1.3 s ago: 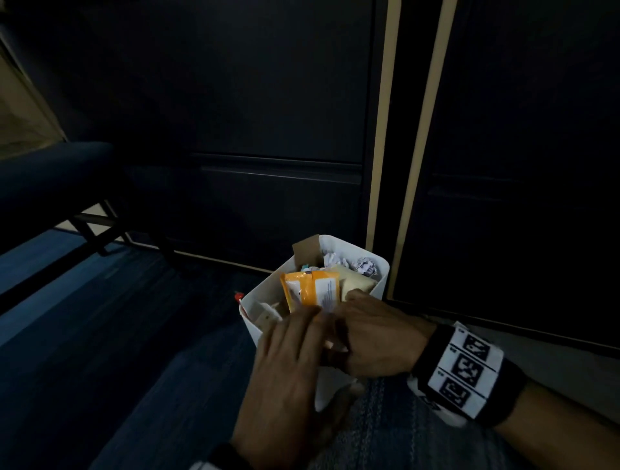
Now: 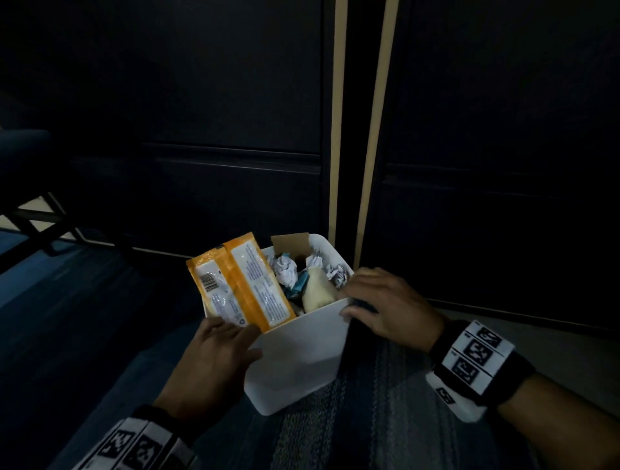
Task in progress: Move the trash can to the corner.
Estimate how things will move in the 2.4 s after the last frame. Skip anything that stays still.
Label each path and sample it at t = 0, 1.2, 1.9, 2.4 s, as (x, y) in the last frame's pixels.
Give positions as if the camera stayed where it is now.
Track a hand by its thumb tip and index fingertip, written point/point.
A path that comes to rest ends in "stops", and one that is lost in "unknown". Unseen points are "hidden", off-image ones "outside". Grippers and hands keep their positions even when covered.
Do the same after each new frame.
white trash can filled with rubbish: (288, 334) outside outside outside
left hand: (255, 351)/(248, 364) (589, 297)/(587, 299) outside outside
right hand: (343, 312)/(348, 304) outside outside outside

